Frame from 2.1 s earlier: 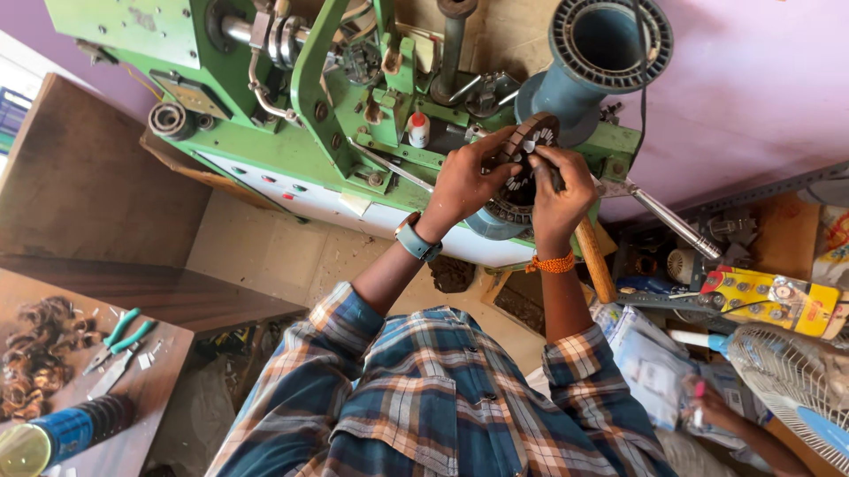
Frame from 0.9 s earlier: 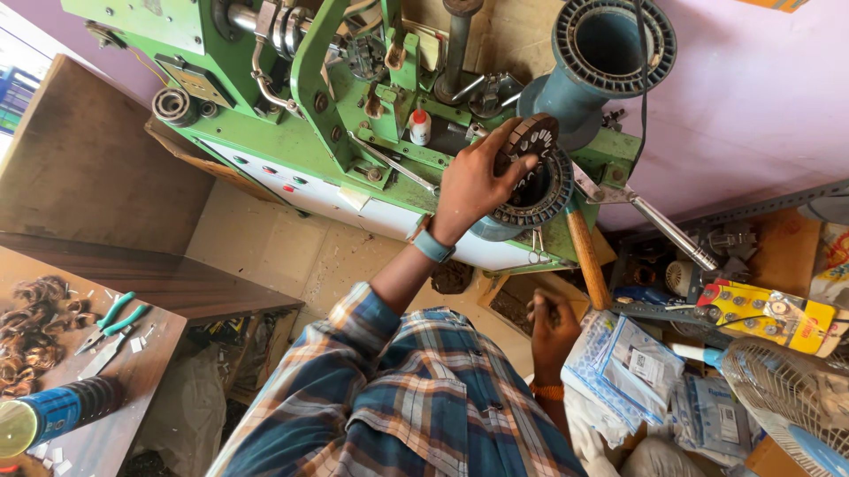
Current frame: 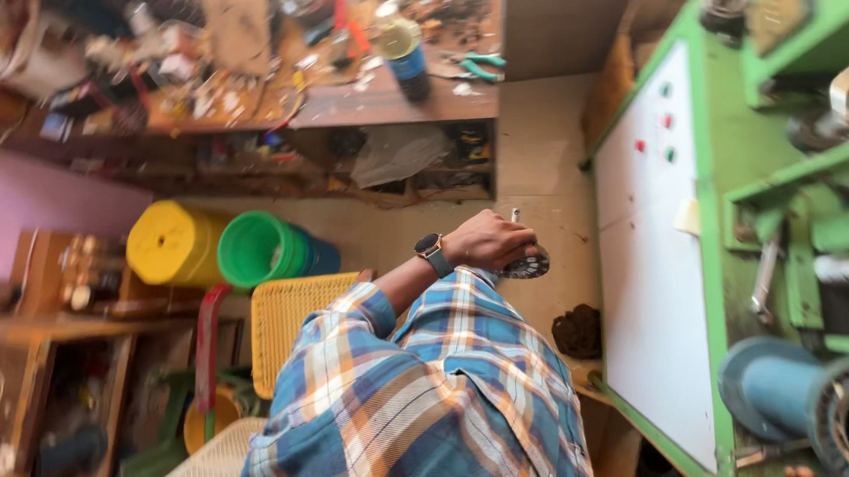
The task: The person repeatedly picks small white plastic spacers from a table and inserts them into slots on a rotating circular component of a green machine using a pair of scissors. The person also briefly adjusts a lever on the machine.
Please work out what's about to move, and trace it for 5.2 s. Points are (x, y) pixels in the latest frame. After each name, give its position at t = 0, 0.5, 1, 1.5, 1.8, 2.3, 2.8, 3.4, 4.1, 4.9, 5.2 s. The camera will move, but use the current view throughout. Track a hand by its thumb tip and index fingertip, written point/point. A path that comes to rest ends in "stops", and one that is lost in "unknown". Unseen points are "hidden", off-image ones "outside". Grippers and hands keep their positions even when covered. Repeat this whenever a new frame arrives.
slotted round stator with shaft: (523, 261) (459, 207) (249, 178) (336, 175) (479, 207) (645, 335) outside outside (810, 423) (834, 412) (821, 437)
blue-grey plastic spool: (785, 391) (636, 290) (329, 93) (335, 85) stops
left hand: (535, 252)/(523, 246) (456, 200)/(450, 196) (241, 182)/(242, 179) (321, 176)/(323, 169) (478, 184)/(483, 185) (655, 299)/(652, 320) (729, 239)/(723, 259) outside outside outside outside
right hand: outside/(838, 413) (656, 218)/(661, 198) (346, 90)/(348, 75) (399, 146)/(399, 144) (565, 309)/(573, 301) (580, 334)/(617, 324) outside outside outside/(823, 448) outside outside

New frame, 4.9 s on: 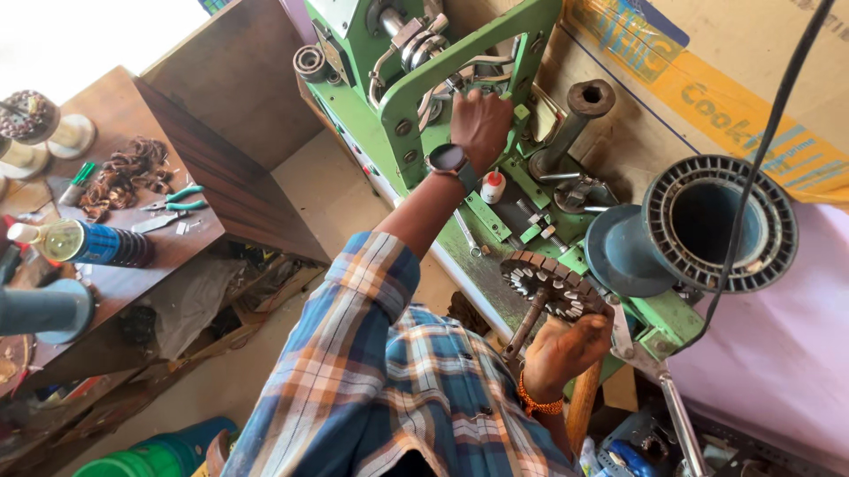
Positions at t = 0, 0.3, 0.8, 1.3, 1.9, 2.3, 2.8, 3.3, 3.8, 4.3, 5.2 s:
slotted round stator with shaft: (552, 286) (552, 314) (557, 260) (496, 120) (475, 119) (509, 141) stops
round metal winding head with plate: (424, 50) (424, 50) (424, 50) (424, 50) (424, 50) (424, 50) (424, 50) (424, 50) (426, 57) (441, 57) (430, 70)
left hand: (502, 116)/(497, 122) (511, 113)/(501, 115) (455, 168)/(448, 168) (311, 193)/(324, 201) (394, 141)/(404, 153) (495, 169)/(506, 145) (500, 179)/(523, 145) (503, 183)/(525, 151) (445, 118)/(457, 114) (461, 93)/(471, 92) (433, 97)/(446, 100)
right hand: (601, 322)/(590, 308) (601, 351)/(582, 330) (615, 297)/(594, 270) (553, 128)/(545, 132) (534, 132)/(543, 122) (541, 129)/(558, 113) (551, 142)/(563, 132) (562, 153)/(551, 163) (626, 263)/(620, 265) (654, 358)/(648, 356) (596, 308)/(590, 310)

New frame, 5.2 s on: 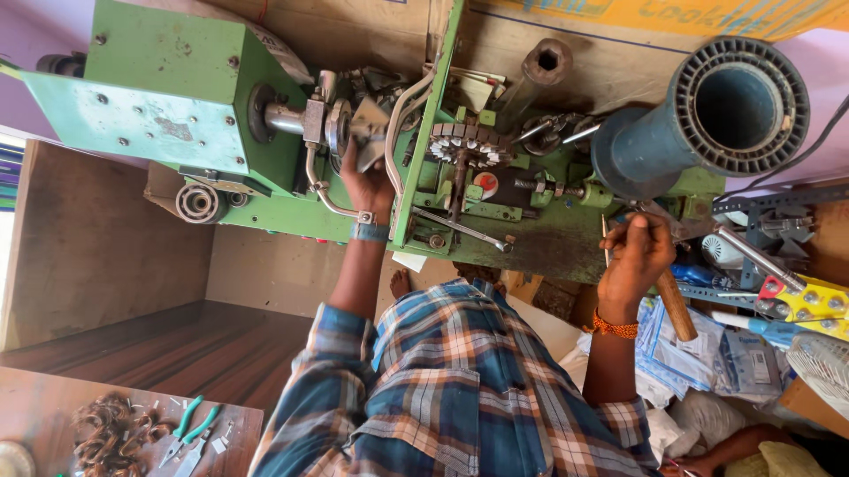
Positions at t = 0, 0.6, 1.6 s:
round metal winding head with plate: (358, 131) (340, 313) (629, 270)
left hand: (344, 137)/(353, 129) (321, 318)/(333, 283) (353, 234)/(353, 227)
right hand: (641, 217)/(634, 221) (561, 191)/(552, 193) (652, 304)/(620, 262)

